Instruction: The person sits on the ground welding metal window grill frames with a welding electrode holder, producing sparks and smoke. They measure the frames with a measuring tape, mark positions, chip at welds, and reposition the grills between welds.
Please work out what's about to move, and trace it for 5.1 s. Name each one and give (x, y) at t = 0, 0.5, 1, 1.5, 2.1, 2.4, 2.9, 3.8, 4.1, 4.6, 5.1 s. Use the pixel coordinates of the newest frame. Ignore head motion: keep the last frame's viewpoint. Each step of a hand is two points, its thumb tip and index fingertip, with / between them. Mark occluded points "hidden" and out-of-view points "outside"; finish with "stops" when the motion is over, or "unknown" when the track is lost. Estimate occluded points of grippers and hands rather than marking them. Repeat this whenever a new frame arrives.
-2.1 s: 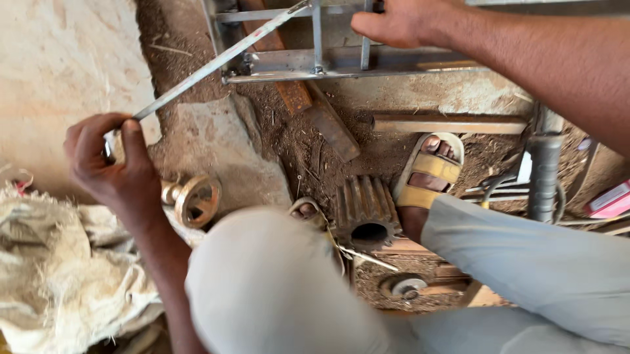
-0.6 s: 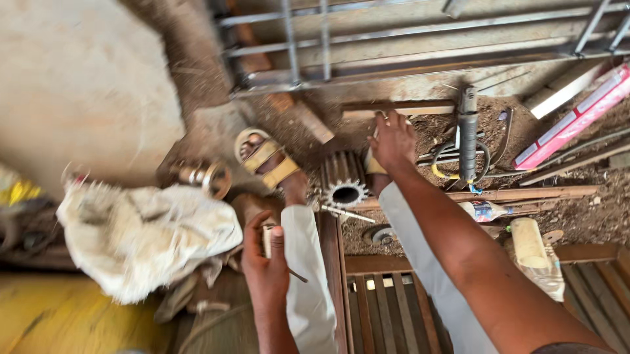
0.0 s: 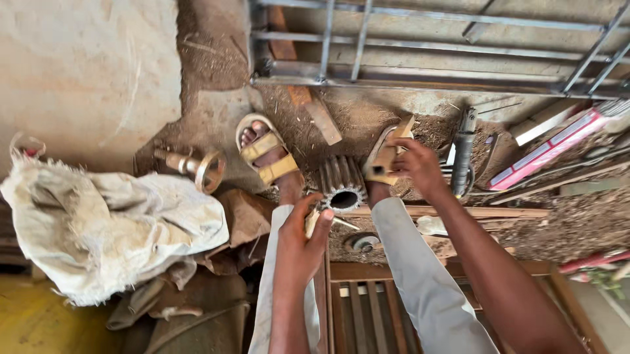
small tape measure: (311, 223) (312, 214) (285, 217) (286, 214) (327, 224) (207, 171) (178, 45) (180, 47) (179, 50) (211, 176) (357, 233)
short rusty square metal tube: (393, 148) (387, 132) (401, 78) (357, 104) (371, 187) (431, 160) (392, 176) (359, 133) (374, 144) (359, 166) (359, 166)
left hand: (331, 211)/(321, 196) (325, 204)/(315, 190) (295, 202)/(287, 190) (295, 199)/(293, 205) (341, 227)/(329, 199) (214, 160)/(219, 154) (195, 38)/(190, 31) (200, 35)/(194, 26) (198, 43)/(193, 31) (231, 172)/(203, 152) (376, 224)/(365, 204)
right hand: (398, 148)/(391, 143) (430, 177)/(435, 152) (425, 104)/(442, 86) (383, 148)/(392, 134) (338, 220)/(345, 210) (379, 190)/(388, 184) (377, 199)/(374, 192) (360, 148)/(356, 146) (360, 161)/(359, 162) (370, 184)/(398, 185) (441, 158)/(459, 156)

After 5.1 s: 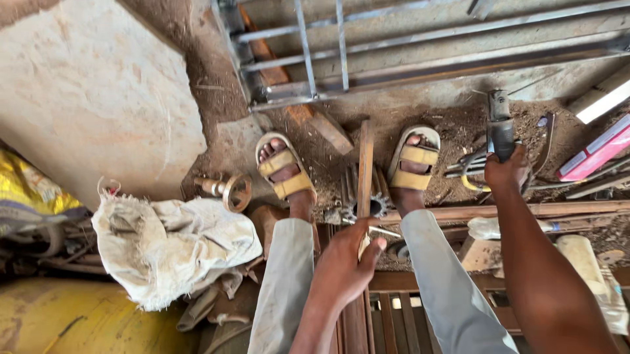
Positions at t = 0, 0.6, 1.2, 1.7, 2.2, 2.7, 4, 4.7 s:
small tape measure: (363, 246) (398, 245) (374, 237) (371, 235) (373, 231) (406, 194) (394, 187) hidden
black welding electrode holder: (501, 130) (416, 147) (399, 132) (405, 131) (411, 123) (416, 125) (397, 130) (304, 120)
left hand: (382, 235)/(372, 214) (429, 252)/(399, 188) (404, 235)/(375, 187) (400, 234)/(373, 192) (400, 233)/(376, 192) (430, 187)/(386, 144) (417, 182)/(374, 150) (352, 136)/(354, 125)
right hand: (488, 150)/(512, 144) (404, 170)/(418, 162) (398, 153)/(415, 154) (399, 144)/(417, 148) (402, 132)/(419, 142) (394, 132)/(406, 140) (382, 136)/(400, 144) (340, 129)/(363, 109)

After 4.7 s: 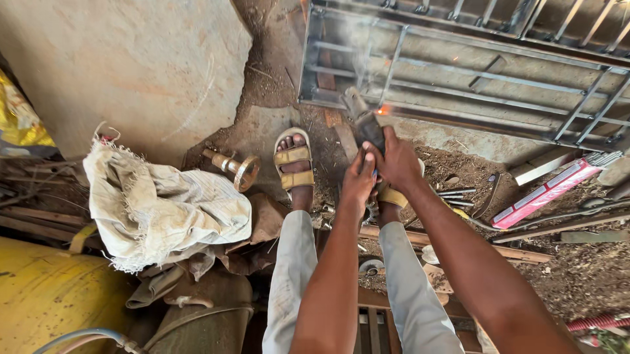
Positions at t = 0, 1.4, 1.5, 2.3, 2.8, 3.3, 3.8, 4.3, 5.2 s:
black welding electrode holder: (367, 126) (376, 117) (377, 116) (378, 115) (373, 134) (375, 131) stops
left hand: (373, 153)/(369, 146) (381, 147)/(381, 139) (381, 147)/(380, 139) (382, 146)/(380, 139) (378, 159)/(383, 155) (378, 156)/(381, 151) (377, 155)/(379, 149) stops
right hand: (364, 145)/(384, 135) (370, 133)/(393, 121) (370, 133)/(393, 122) (371, 130)/(392, 117) (367, 150)/(385, 145) (369, 147)/(387, 143) (370, 147)/(387, 140) (369, 145)/(385, 138) (368, 143)/(391, 136)

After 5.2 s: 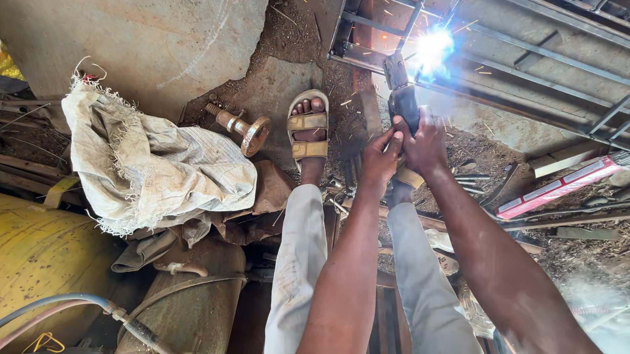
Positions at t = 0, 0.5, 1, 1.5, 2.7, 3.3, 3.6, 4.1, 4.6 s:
black welding electrode holder: (403, 100) (403, 102) (386, 100) (388, 98) (391, 95) (389, 95) (391, 95) (389, 94) (401, 77)
left hand: (403, 130)/(401, 122) (403, 130)/(402, 121) (393, 129)/(392, 120) (392, 128)/(390, 118) (394, 123)/(392, 113) (391, 125)/(390, 115) (393, 123)/(392, 115) (393, 123)/(391, 115) (404, 116)/(397, 104)
right hand: (395, 117)/(417, 112) (393, 119)/(421, 106) (382, 117)/(402, 111) (383, 117)/(404, 108) (384, 112)/(404, 108) (384, 114)/(406, 111) (384, 112)/(406, 109) (383, 113)/(403, 108) (392, 95)/(413, 90)

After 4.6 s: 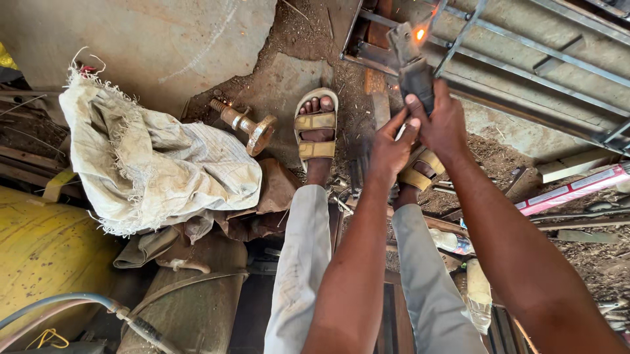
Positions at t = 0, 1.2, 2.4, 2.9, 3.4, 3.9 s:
small tape measure: (401, 131) (404, 128) (406, 127) (392, 138) (361, 165) (367, 128)
black welding electrode holder: (415, 79) (418, 71) (421, 70) (419, 93) (480, 184) (503, 170)
left hand: (417, 120)/(410, 105) (422, 116)/(414, 100) (425, 115)/(418, 98) (409, 126)/(410, 123) (377, 153)/(355, 151) (373, 155)/(347, 131)
right hand: (406, 98)/(427, 92) (411, 88)/(430, 86) (413, 85)/(432, 80) (412, 118)/(435, 102) (468, 193)/(488, 189) (487, 168)/(492, 173)

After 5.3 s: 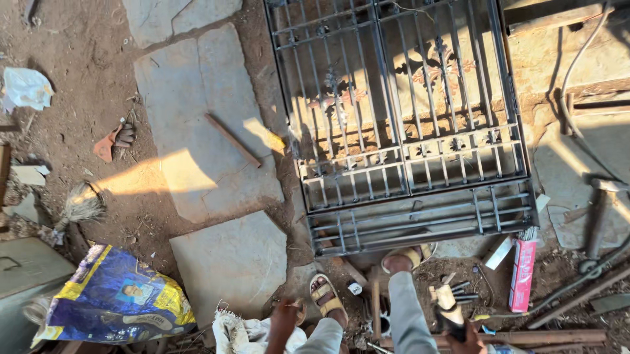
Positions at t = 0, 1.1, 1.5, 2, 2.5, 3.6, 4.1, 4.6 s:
black welding electrode holder: (451, 315) (414, 259) (413, 271) (431, 250) (441, 228) (387, 276) (382, 265) (378, 273)
metal grill panel with flower ornaments: (337, 98) (348, 89) (339, 99) (342, 91) (285, 80) (242, 156) (251, 167) (258, 178)
left hand: (301, 294)/(295, 289) (383, 119)/(383, 123) (385, 109)/(364, 112) (390, 113)/(380, 120) (279, 111)/(305, 123) (204, 158)/(200, 163) unknown
right hand: (435, 320)/(463, 299) (402, 253)/(408, 256) (396, 270)/(404, 268) (414, 246)/(419, 250) (421, 224)/(424, 230) (375, 285)/(390, 281) (371, 276)/(382, 262) (369, 283)/(382, 271)

